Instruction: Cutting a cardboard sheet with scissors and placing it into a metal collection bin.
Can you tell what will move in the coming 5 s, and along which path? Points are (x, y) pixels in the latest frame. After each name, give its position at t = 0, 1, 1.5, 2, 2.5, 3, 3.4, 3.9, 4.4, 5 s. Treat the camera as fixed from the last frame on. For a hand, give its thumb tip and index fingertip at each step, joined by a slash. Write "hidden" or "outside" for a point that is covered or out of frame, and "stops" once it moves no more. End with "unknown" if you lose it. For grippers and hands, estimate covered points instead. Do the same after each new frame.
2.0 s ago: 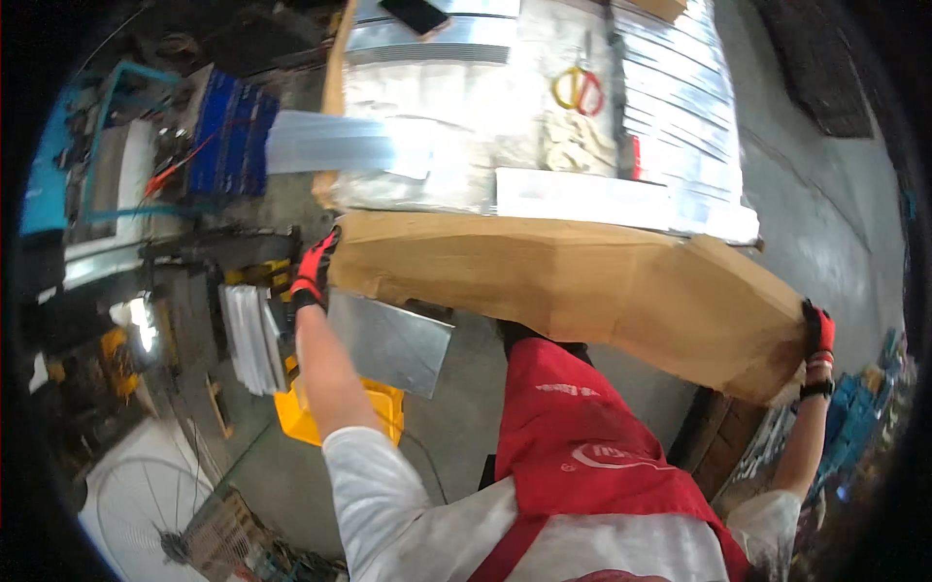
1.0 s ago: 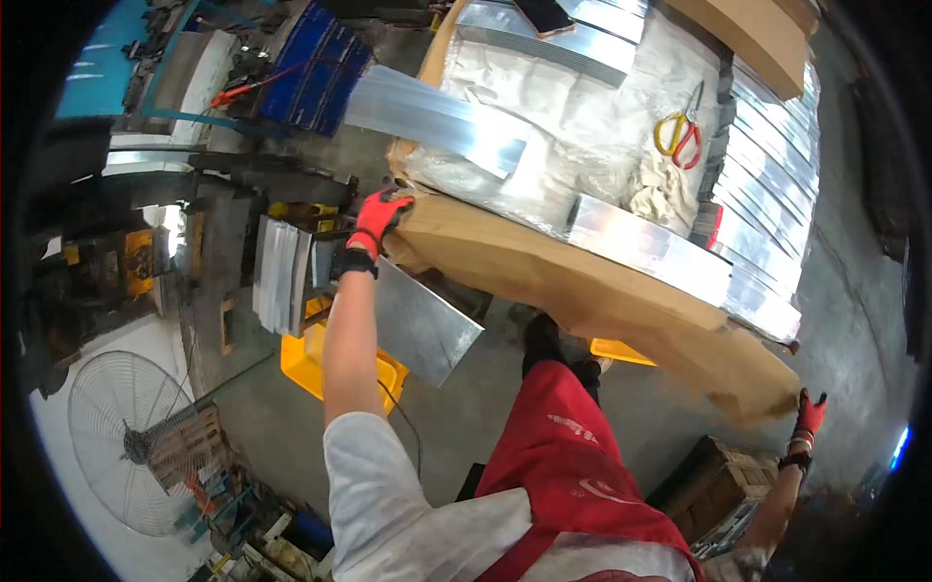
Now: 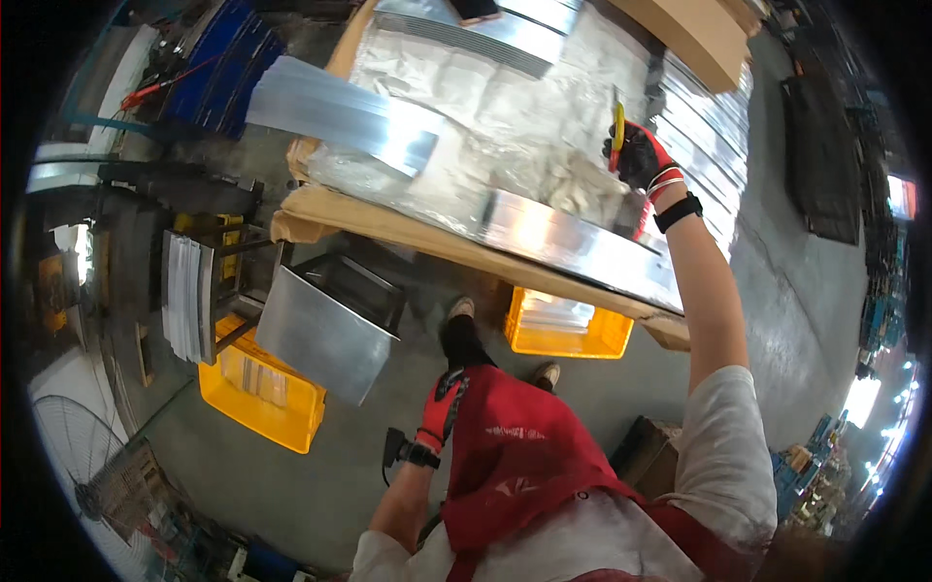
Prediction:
long brown cardboard sheet: (473, 253) (473, 253) (515, 235) (517, 252) (520, 266) (524, 275) (527, 278) (528, 276) (508, 272) (494, 217)
scissors with red and yellow handles: (617, 128) (730, 326) (703, 312) (657, 294) (645, 291) (640, 286) (626, 277) (620, 280) (617, 291) (620, 276)
left hand: (458, 385)/(462, 372) (640, 354)/(641, 359) (651, 346)/(651, 330) (656, 379)/(655, 363) (669, 388)/(666, 373) (676, 397)/(668, 383) (683, 394)/(676, 380) (682, 389)/(678, 376) (668, 387)/(661, 374) (621, 287)/(562, 301)
right hand: (620, 133)/(611, 132) (745, 336)/(716, 330) (714, 321)/(697, 321) (658, 302)/(646, 304) (644, 299)/(639, 298) (638, 293)/(628, 295) (622, 280)/(610, 285) (616, 283)/(610, 288) (620, 300)/(620, 298) (623, 284)/(610, 285)

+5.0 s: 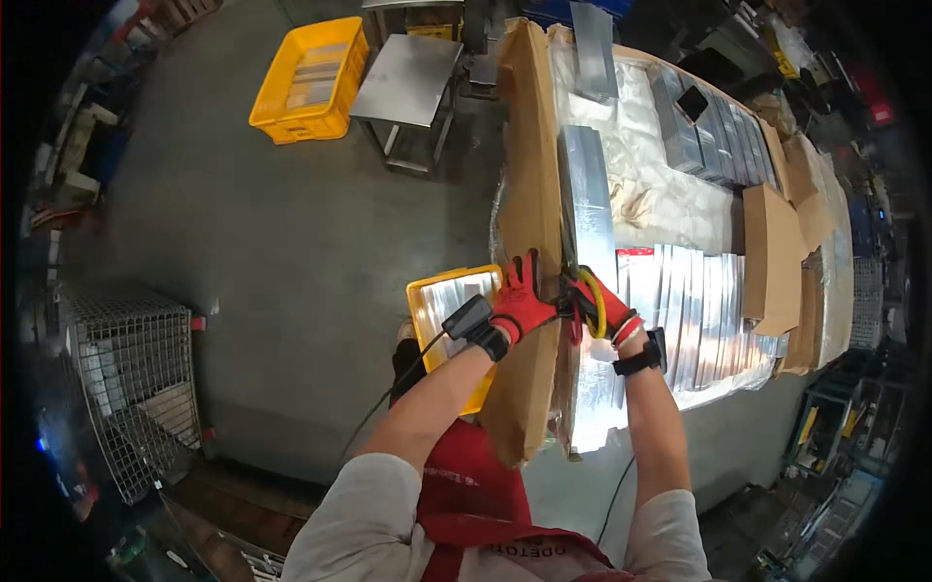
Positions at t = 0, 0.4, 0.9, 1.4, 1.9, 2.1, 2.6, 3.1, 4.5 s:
long brown cardboard sheet: (530, 233) (534, 226) (523, 225) (505, 223) (507, 217) (507, 217) (509, 215) (499, 208) (490, 162)
scissors with red and yellow handles: (578, 282) (587, 253) (576, 256) (570, 259) (570, 256) (570, 245) (568, 226) (561, 205) (562, 153)
left hand: (557, 312)/(518, 259) (576, 307)/(542, 266) (564, 306)/(545, 269) (543, 303)/(534, 282) (544, 311)/(537, 276) (536, 309)/(529, 275) (531, 308)/(523, 273) (521, 309)/(514, 274) (513, 320)/(518, 288)
right hand: (577, 281)/(566, 276) (589, 258)/(577, 251) (579, 257)/(567, 251) (567, 262)/(556, 258) (583, 240)/(563, 252) (581, 232)/(561, 244) (564, 222)/(560, 221) (557, 203)/(555, 206) (559, 143)/(553, 151)

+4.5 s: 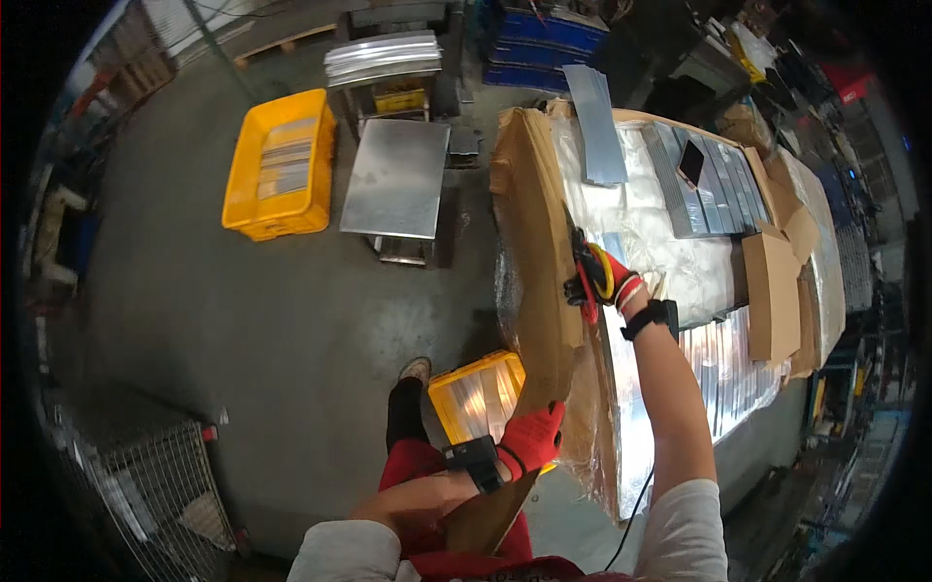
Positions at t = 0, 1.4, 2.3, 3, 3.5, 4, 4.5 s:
long brown cardboard sheet: (546, 332) (545, 310) (523, 295) (527, 297) (521, 294) (510, 286) (518, 285)
scissors with red and yellow handles: (584, 259) (586, 236) (563, 235) (567, 223) (562, 204) (563, 194) (553, 192)
left hand: (558, 435)/(558, 405) (581, 304)/(546, 256) (537, 299)/(528, 263) (535, 303)/(529, 267) (532, 301)/(524, 265) (519, 296)/(513, 257) (524, 300)/(517, 262)
right hand: (581, 252)/(573, 256) (597, 261)/(586, 261) (571, 253)/(561, 262) (575, 243)/(567, 243) (570, 222)/(563, 230) (576, 208)/(564, 224) (559, 203)/(557, 207)

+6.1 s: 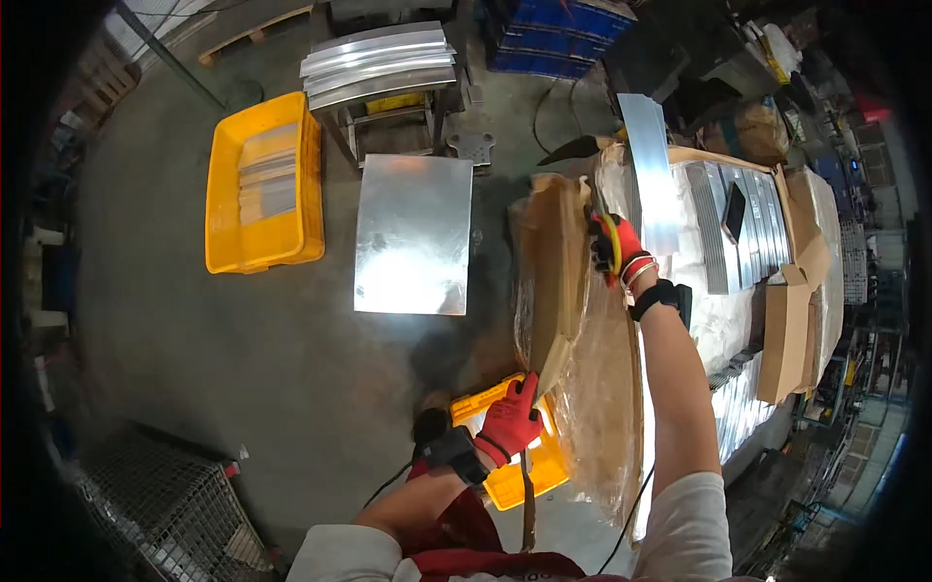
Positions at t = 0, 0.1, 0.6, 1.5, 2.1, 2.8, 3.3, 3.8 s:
long brown cardboard sheet: (545, 374) (548, 380) (521, 407) (565, 477) outside outside outside outside
scissors with red and yellow handles: (604, 233) (608, 244) (666, 371) (674, 355) (678, 345) stops
left hand: (540, 419)/(534, 378) (536, 425)/(528, 383) (491, 444)/(479, 401) (491, 552)/(494, 528) outside outside (691, 423)/(696, 404) (643, 320)/(649, 304)
right hand: (604, 211)/(597, 228) (597, 236)/(591, 237) (660, 381)/(674, 370) (693, 370)/(708, 358) outside outside outside outside

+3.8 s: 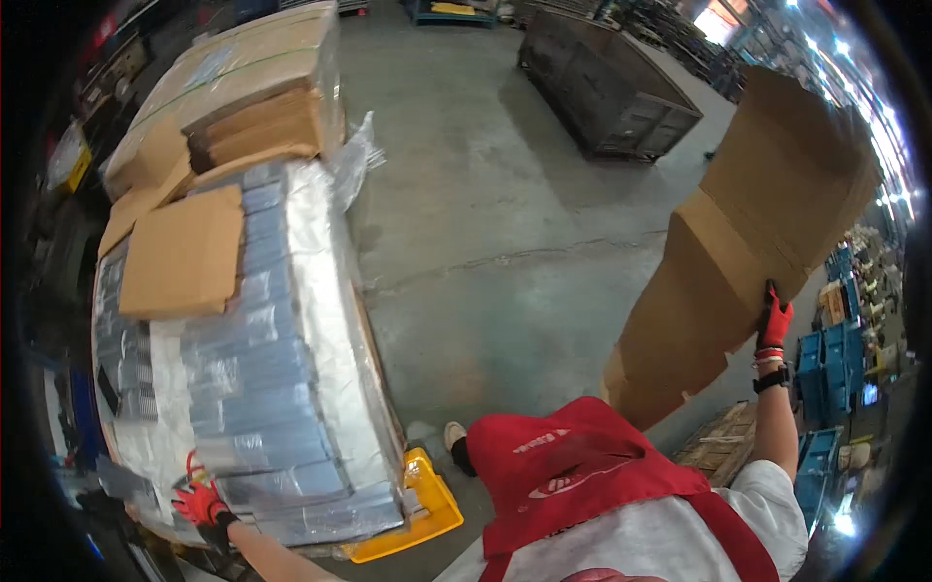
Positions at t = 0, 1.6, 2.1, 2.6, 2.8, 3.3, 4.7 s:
long brown cardboard sheet: (724, 262) (712, 153) (703, 145) (674, 163) (689, 189) (695, 128) (674, 143)
left hand: (193, 495)/(178, 499) (680, 119)/(681, 120) (671, 127)/(675, 127) (657, 134)/(649, 145) (667, 115)/(668, 109) (671, 99)/(672, 108) (665, 107)/(669, 101)
right hand: (772, 291)/(775, 284) (752, 216)/(748, 216) (748, 176)/(739, 181) (726, 194)/(730, 205) (733, 188)/(736, 196) (736, 159)/(731, 166) (712, 161)/(706, 164)

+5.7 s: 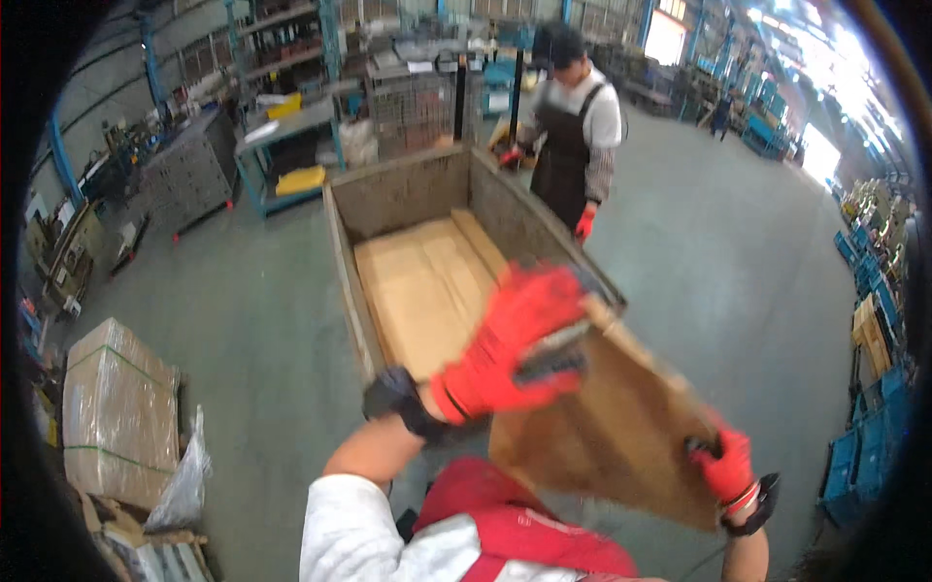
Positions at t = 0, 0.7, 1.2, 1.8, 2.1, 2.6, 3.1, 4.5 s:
long brown cardboard sheet: (612, 429) (635, 211) (561, 209) (436, 252) (426, 244) (474, 283) (502, 304) (512, 326)
left hand: (566, 375)/(582, 307) (404, 289)/(376, 273) (382, 278)/(358, 289) (306, 362)/(295, 359) (309, 341)/(289, 327) (464, 329)/(464, 289) (430, 302)/(387, 246) (460, 364)/(457, 368)
right hand: (696, 455)/(708, 413) (807, 303)/(799, 276) (687, 217)/(675, 205) (585, 223)/(573, 222) (503, 277)/(506, 260) (549, 309)/(536, 279) (587, 298)/(582, 289) (580, 323)/(579, 339)

